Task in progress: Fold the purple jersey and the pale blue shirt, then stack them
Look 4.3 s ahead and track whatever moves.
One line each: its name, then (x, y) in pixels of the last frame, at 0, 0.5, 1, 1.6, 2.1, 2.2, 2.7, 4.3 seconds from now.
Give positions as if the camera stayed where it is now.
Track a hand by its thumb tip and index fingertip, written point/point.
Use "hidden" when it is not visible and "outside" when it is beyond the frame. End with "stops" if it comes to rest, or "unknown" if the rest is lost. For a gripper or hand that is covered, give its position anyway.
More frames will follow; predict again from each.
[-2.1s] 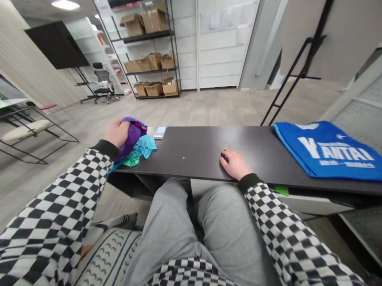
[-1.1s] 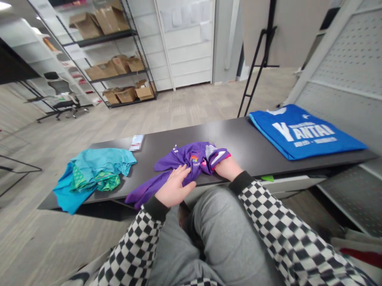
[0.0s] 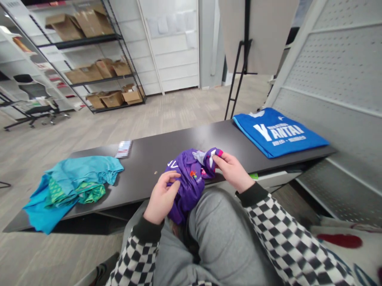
purple jersey with pink striped sleeve: (189, 179) (201, 196) (204, 195) (215, 208) (181, 244) (172, 241) outside (178, 197)
left hand: (178, 181)/(180, 175) (192, 190)/(192, 178) (172, 182)/(168, 183) (199, 244)/(201, 240) (169, 227)/(168, 223) (158, 231)/(157, 223) outside (109, 178)/(110, 171)
right hand: (211, 156)/(211, 161) (226, 166)/(221, 162) (249, 167)/(245, 163) (237, 196)/(237, 196) outside/(172, 279) outside/(172, 282) outside (228, 166)/(228, 171)

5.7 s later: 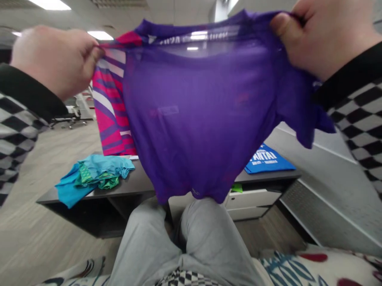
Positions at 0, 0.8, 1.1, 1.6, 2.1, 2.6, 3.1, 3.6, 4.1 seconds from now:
purple jersey with pink striped sleeve: (197, 119) (193, 188) (194, 187) (194, 186) (193, 187) (194, 187) (195, 184) (190, 180) (190, 179)
left hand: (99, 49)/(86, 53) (161, 154)/(160, 153) (169, 149)/(168, 148) (184, 153)/(179, 148) (183, 154)/(178, 149) (184, 154)/(179, 148) (181, 151)/(177, 145) (146, 170)/(142, 169) (141, 158)/(138, 159)
right hand: (280, 20)/(286, 36) (203, 148)/(208, 150) (206, 143)/(207, 142) (192, 151)/(195, 147) stops

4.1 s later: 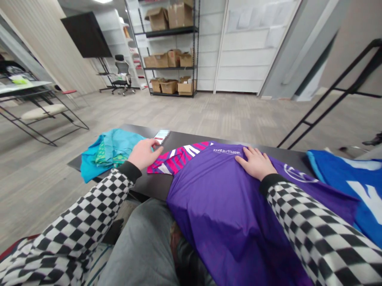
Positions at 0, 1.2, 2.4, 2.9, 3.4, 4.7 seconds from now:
pale blue shirt bunched with green and blue clothes: (110, 151) (110, 151) (116, 148) (119, 144) (120, 149) (123, 147)
left hand: (161, 148)/(158, 147) (169, 157)/(169, 149) (119, 156)/(120, 150) (118, 156)/(117, 150) (109, 150)/(112, 143) (174, 158)/(171, 148)
right hand: (236, 155)/(243, 147) (236, 155)/(243, 147) (236, 155)/(242, 148) (236, 154)/(243, 147) (236, 155)/(242, 148) (228, 154)/(239, 146)

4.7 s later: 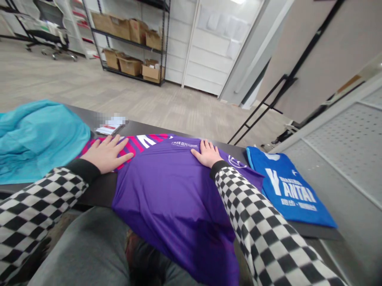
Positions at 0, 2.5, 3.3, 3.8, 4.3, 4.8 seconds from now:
purple jersey with pink striped sleeve: (176, 189) (175, 190) (188, 191) (187, 191) (183, 187) (176, 179)
left hand: (131, 153)/(128, 140) (140, 150)/(132, 142) (196, 152)/(189, 139) (192, 152)/(186, 138) (191, 146)/(194, 137) (122, 245)/(125, 248)
right hand: (191, 149)/(201, 140) (230, 166)/(229, 162) (232, 166)/(229, 162) (254, 178)/(246, 171) (234, 177)/(235, 168) (246, 175)/(242, 172)

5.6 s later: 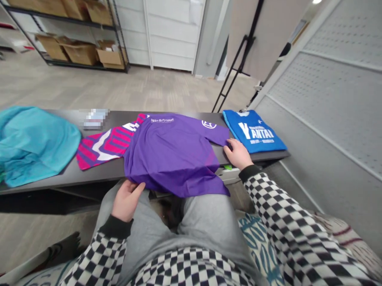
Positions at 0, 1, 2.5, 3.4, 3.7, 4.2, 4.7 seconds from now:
right hand: (225, 146)/(224, 140) (225, 147)/(224, 141) (214, 145)/(220, 136) (215, 145)/(221, 136) (218, 148)/(221, 138) (200, 128)/(196, 124) (184, 130)/(185, 122)

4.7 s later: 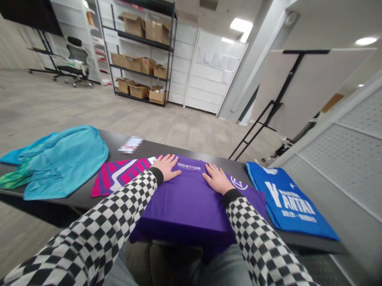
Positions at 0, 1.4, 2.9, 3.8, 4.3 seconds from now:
purple jersey with pink striped sleeve: (186, 199) (187, 195) (194, 203) (199, 200) (199, 200)
left hand: (181, 171)/(178, 159) (180, 185)/(175, 169) (205, 178)/(203, 167) stops
right hand: (203, 174)/(205, 165) (200, 190)/(204, 175) (220, 191)/(211, 183) (264, 188)/(253, 179) (256, 185)/(246, 179)

